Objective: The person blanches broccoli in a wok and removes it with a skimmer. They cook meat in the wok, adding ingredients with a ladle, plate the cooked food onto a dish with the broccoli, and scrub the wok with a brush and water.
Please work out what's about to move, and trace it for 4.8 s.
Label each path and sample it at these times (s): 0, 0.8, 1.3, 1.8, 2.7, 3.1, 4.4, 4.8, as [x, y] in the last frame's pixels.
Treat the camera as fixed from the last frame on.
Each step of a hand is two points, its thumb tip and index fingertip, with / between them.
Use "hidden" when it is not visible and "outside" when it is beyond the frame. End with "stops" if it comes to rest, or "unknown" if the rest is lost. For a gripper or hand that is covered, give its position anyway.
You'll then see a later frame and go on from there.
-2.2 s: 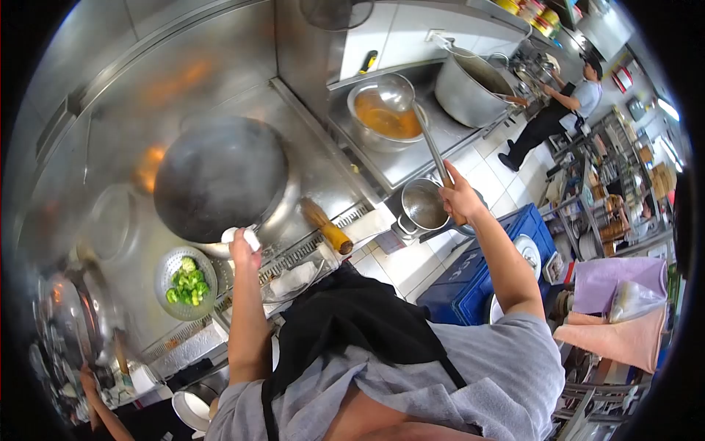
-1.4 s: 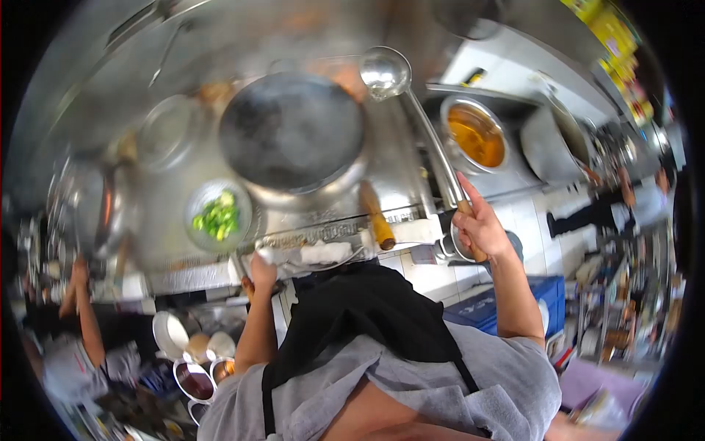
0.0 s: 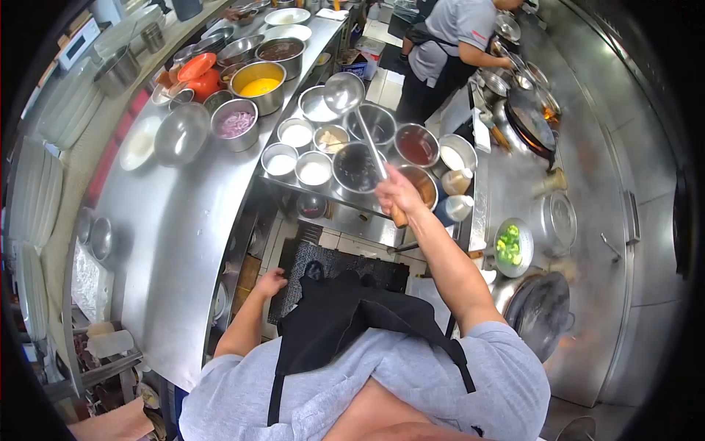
steel ladle with wooden grip: [367, 135] [334, 113] [483, 181] [546, 353] [502, 204] [477, 184] [562, 279] [540, 340]
left hand: [286, 284]/[283, 273] [268, 284]/[268, 277] [299, 262]/[305, 256] [446, 286]/[457, 287] [451, 161]/[446, 135] [450, 165]/[445, 137] [445, 259]/[451, 249] [500, 283]/[507, 274]
right hand: [379, 187]/[380, 163] [343, 147]/[346, 131] [483, 249]/[480, 221] [528, 371]/[535, 367] [487, 268]/[501, 249] [483, 238]/[489, 209] [537, 320]/[544, 313] [512, 362]/[527, 355]

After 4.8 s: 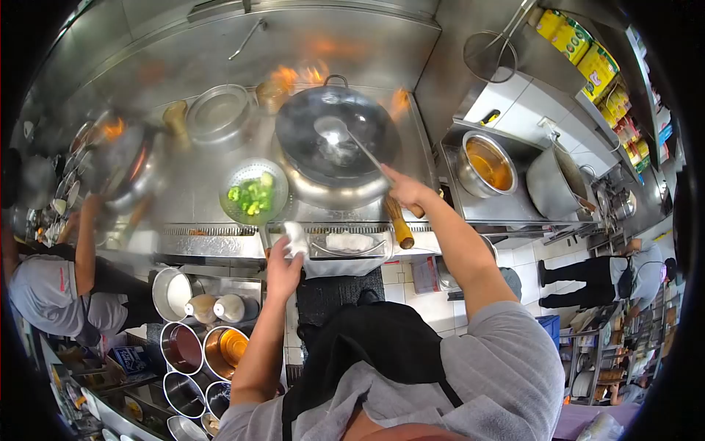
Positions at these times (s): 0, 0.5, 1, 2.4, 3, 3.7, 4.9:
black wok: [336, 132] [336, 132] [336, 132] [336, 132] [336, 132] [336, 132] [339, 165]
steel ladle with wooden grip: [366, 154] [398, 147] [391, 153] [366, 148] [469, 165] [471, 146] [380, 155]
perforated steel skimmer: [253, 192] [253, 192] [253, 192] [300, 121] [250, 179] [255, 201] [255, 201]
broccoli florets: [251, 194] [251, 194] [251, 194] [306, 131] [357, 134] [357, 134] [344, 105]
small folded white cloth: [295, 239] [298, 239] [302, 238] [302, 238] [302, 238] [287, 217] [331, 232]
left hand: [302, 256]/[287, 240] [364, 185]/[356, 177] [353, 176]/[349, 176] [310, 197]/[294, 182] [276, 242]/[268, 237] [284, 216]/[279, 203] [338, 211]/[340, 211]
right hand: [396, 197]/[386, 168] [428, 190]/[412, 163] [427, 194]/[412, 166] [373, 188]/[375, 165] [454, 217]/[471, 192] [473, 205]/[480, 175] [422, 208]/[408, 178]

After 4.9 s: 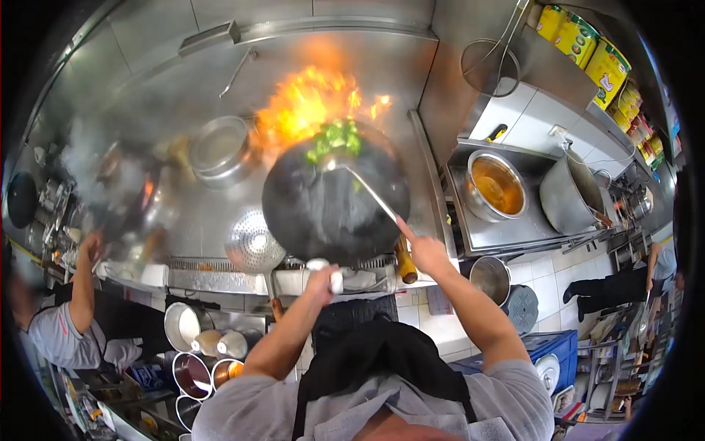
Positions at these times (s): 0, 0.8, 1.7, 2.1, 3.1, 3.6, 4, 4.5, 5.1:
black wok: [336, 202] [343, 174] [336, 184] [332, 187] [330, 188] outside outside outside outside
steel ladle with wooden grip: [372, 195] [388, 216] [401, 216] [369, 211] [373, 211] [310, 400] outside outside outside
broccoli florets: [335, 140] [339, 182] [334, 169] [328, 147] [343, 189] [228, 425] outside outside outside
small folded white cloth: [327, 275] [337, 223] [332, 239] [324, 246] [333, 248] outside outside outside outside
left hand: [333, 253]/[335, 253] [337, 214]/[341, 215] [326, 225]/[335, 227] [320, 231]/[325, 231] [333, 235]/[337, 237] outside outside outside outside
right hand: [418, 250]/[402, 218] [443, 251]/[423, 223] [466, 269]/[450, 234] [411, 262]/[401, 231] [389, 223]/[382, 213] [382, 357]/[337, 358] outside outside outside

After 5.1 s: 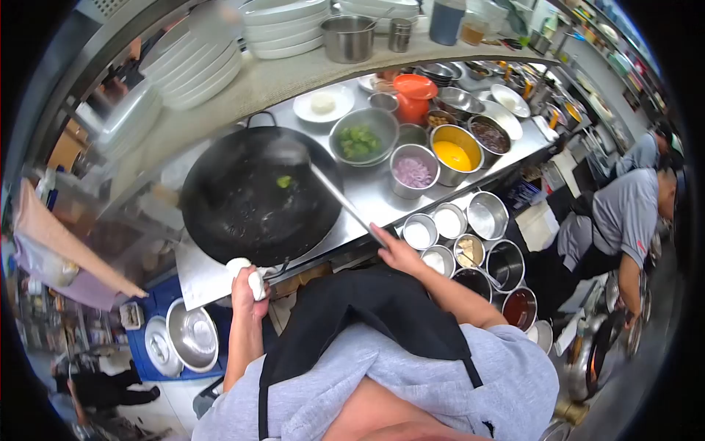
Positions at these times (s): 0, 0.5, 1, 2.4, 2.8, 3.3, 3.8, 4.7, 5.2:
black wok: [262, 196] [266, 181] [260, 203] outside outside outside stops
steel ladle with wooden grip: [331, 190] [352, 171] [392, 170] outside outside outside outside outside outside
small folded white cloth: [249, 277] [251, 250] [239, 273] outside outside [467, 433] [457, 428] [451, 437] [456, 436]
left hand: [249, 264]/[250, 270] [250, 236]/[253, 242] [237, 260]/[243, 265] outside outside outside [453, 440]/outside outside outside
right hand: [381, 252]/[374, 221] [428, 177]/[396, 171] [448, 227]/[444, 208] outside outside outside outside outside outside

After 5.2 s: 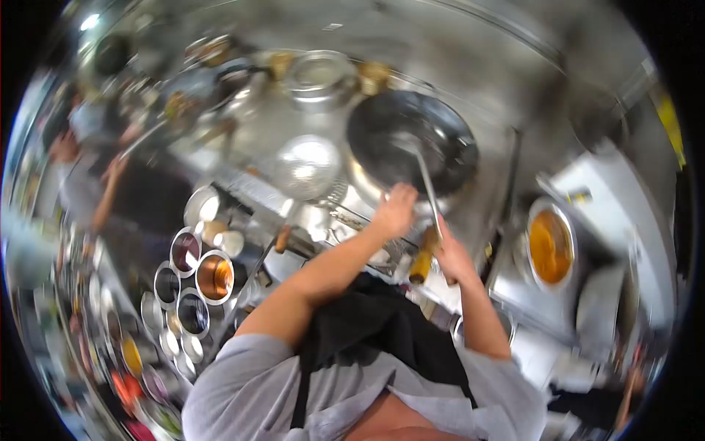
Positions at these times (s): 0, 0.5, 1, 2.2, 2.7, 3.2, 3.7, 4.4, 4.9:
steel ladle with wooden grip: [426, 185] [423, 185] [413, 200] [413, 200] [413, 200] [413, 200] [413, 200] [430, 178] [485, 186]
small steel bowl: hidden hidden hidden hidden outside outside outside [315, 286] [429, 144]
meat pieces with ginger strips: hidden hidden hidden hidden outside outside outside [310, 280] [421, 158]
left hand: [411, 214]/[416, 188] [388, 236]/[386, 208] [184, 387]/[170, 382] outside outside outside outside [287, 298]/[285, 292] [402, 159]/[403, 153]
right hand: [438, 246]/[441, 216] [436, 225]/[437, 196] [343, 323]/[330, 315] [265, 355]/[261, 348] [290, 338]/[288, 336] [291, 343]/[286, 337] [364, 268]/[355, 255] [455, 245]/[458, 216] [490, 277]/[499, 248]

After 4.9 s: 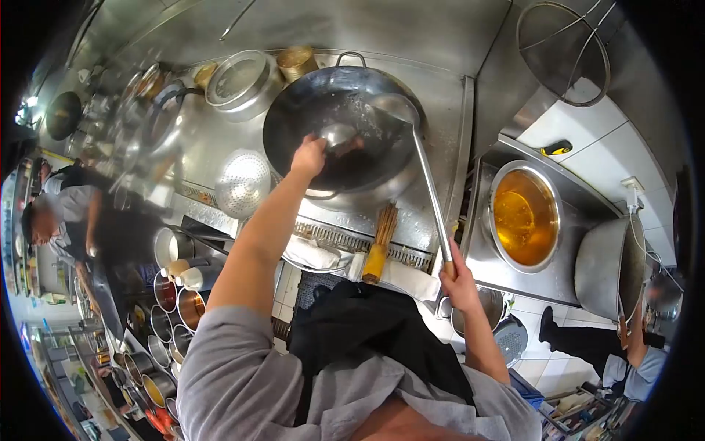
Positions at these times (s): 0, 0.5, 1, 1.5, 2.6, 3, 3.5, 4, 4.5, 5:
steel ladle with wooden grip: [424, 165] [389, 174] [360, 176] [358, 201] [233, 230] [205, 318] [200, 312] [180, 312] [352, 204] [498, 339]
small steel bowl: [336, 138] [313, 121] [221, 138] [237, 100] [204, 362] outside outside outside hidden hidden
left hand: [323, 155]/[323, 147] [305, 140]/[303, 135] [250, 154]/[242, 159] [262, 124]/[259, 121] [217, 369]/[214, 364] outside [252, 420]/[255, 415] [258, 343]/[265, 343] [261, 319]/[264, 318] [276, 285]/[283, 278]
right hand: [442, 277]/[451, 240] [413, 275]/[420, 242] [365, 276]/[377, 242] [359, 306]/[374, 273] [287, 312]/[277, 281] [229, 344]/[212, 325] [205, 335]/[198, 316] [194, 341]/[192, 317] [368, 320]/[376, 274] [431, 385]/[472, 374]

